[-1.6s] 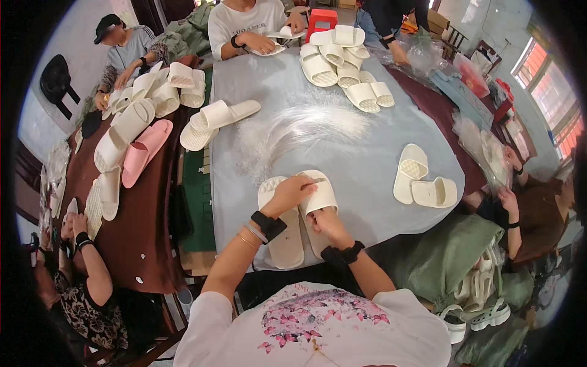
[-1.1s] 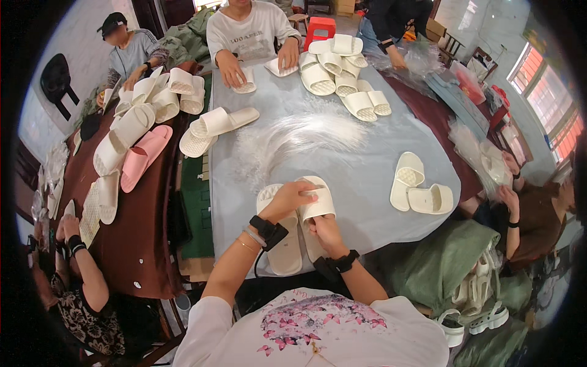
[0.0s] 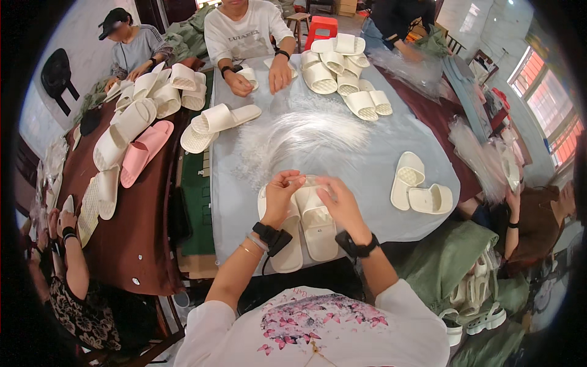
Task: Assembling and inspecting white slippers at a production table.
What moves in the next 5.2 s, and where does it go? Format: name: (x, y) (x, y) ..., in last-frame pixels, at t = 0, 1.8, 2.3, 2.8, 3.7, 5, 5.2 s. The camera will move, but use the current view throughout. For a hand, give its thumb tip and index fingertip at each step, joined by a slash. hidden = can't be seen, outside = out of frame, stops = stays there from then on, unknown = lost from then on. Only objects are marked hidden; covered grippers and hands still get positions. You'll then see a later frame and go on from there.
clear plastic tie: (308, 178) (294, 175) (290, 176) (293, 174) (295, 176) (290, 179) (290, 179)
left hand: (300, 180)/(297, 173) (288, 175)/(292, 175) (284, 175)/(288, 171) (290, 176)/(293, 174) (292, 177)/(292, 179) (281, 175)/(284, 175) (283, 176)/(286, 176)
right hand: (319, 192)/(318, 186) (306, 173)/(301, 170) (297, 180)/(294, 179) stops

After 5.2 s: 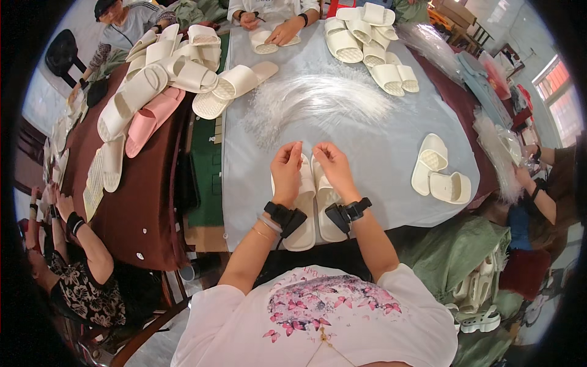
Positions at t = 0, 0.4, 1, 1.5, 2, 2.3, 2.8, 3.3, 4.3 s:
left hand: (300, 146)/(304, 147) (305, 147)/(308, 146) (302, 146)/(305, 145) (294, 147)/(297, 147) (297, 147)/(300, 147) (299, 147)/(302, 144) (304, 147)/(308, 144) (296, 146)/(300, 143) (287, 145)/(281, 136)
right hand: (316, 151)/(314, 150) (318, 150)/(316, 150) (317, 150)/(315, 149) (313, 150)/(311, 149) (312, 149)/(311, 148) (315, 152)/(315, 150) (320, 149)/(317, 147) (313, 152)/(311, 151) (308, 215)/(312, 203)

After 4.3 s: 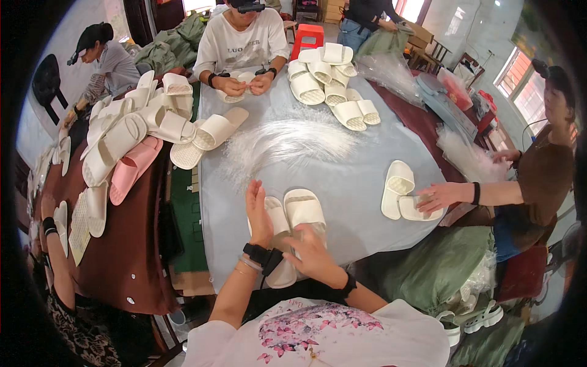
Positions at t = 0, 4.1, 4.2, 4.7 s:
left hand: (260, 190)/(254, 181) (211, 182)/(195, 177) (185, 163)/(160, 175) (103, 166)/(95, 172)
right hand: (287, 253)/(289, 241) (314, 245)/(310, 241) (315, 239)/(313, 236) (314, 239)/(311, 237)

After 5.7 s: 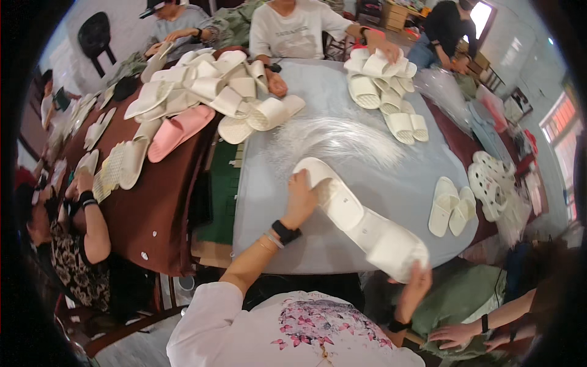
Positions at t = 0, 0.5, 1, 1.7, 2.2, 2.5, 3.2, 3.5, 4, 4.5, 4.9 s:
white slide slipper (left foot): (389, 243) (346, 242) (297, 208) stops
white slide slipper (right foot): (330, 193) (335, 204) stops
clear plastic tie: hidden hidden hidden (325, 251) (330, 274) (326, 279) (397, 230) (343, 198) (310, 222) (304, 185) (299, 186)
left hand: (324, 191)/(309, 171) (309, 215)/(300, 192) (302, 256)/(294, 227) (311, 243)/(317, 235) (289, 172)/(296, 171) (296, 155)/(299, 157) (295, 227)/(303, 229) (284, 220)/(295, 220) (303, 233)/(308, 236) (303, 198)/(306, 197) (303, 194)/(308, 194)
right hand: (416, 261)/(414, 255) (364, 208)/(362, 207) (372, 183)/(378, 180) (333, 270)/(332, 272) (337, 290)/(339, 288) (335, 294)/(338, 294) (405, 228)/(402, 228) (351, 209)/(346, 200) (316, 218)/(316, 218) (303, 172)/(306, 172) (297, 174)/(298, 174)

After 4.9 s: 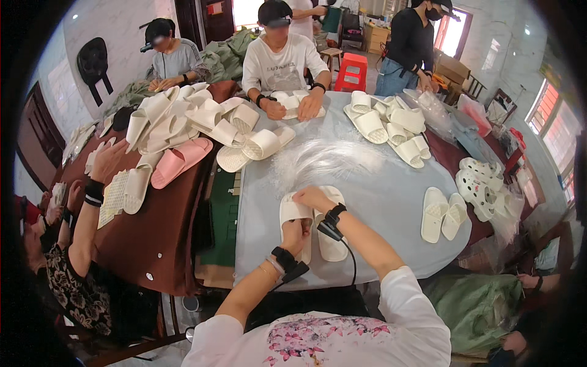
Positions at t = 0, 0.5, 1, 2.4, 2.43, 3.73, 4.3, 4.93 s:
white slide slipper (right foot): (331, 226) (331, 226) (331, 226) (327, 218) (327, 219) (324, 236) stops
clear plastic tie: (297, 209) (320, 203) (327, 214) (324, 198) (324, 198) (310, 186) (308, 190) (307, 191)
left hand: (302, 216)/(306, 217) (316, 211)/(317, 203) (329, 194)/(326, 193) (316, 194)/(317, 192) (316, 194)/(317, 192) (302, 187)/(306, 183) (305, 191)/(305, 188) (302, 190)/(303, 188)
right hand: (295, 198)/(296, 199) (332, 203)/(325, 200) (333, 235)/(324, 236) (332, 209)/(334, 208) (330, 205)/(334, 202) (316, 188)/(314, 188) (311, 192)/(309, 190) (311, 194)/(309, 194)

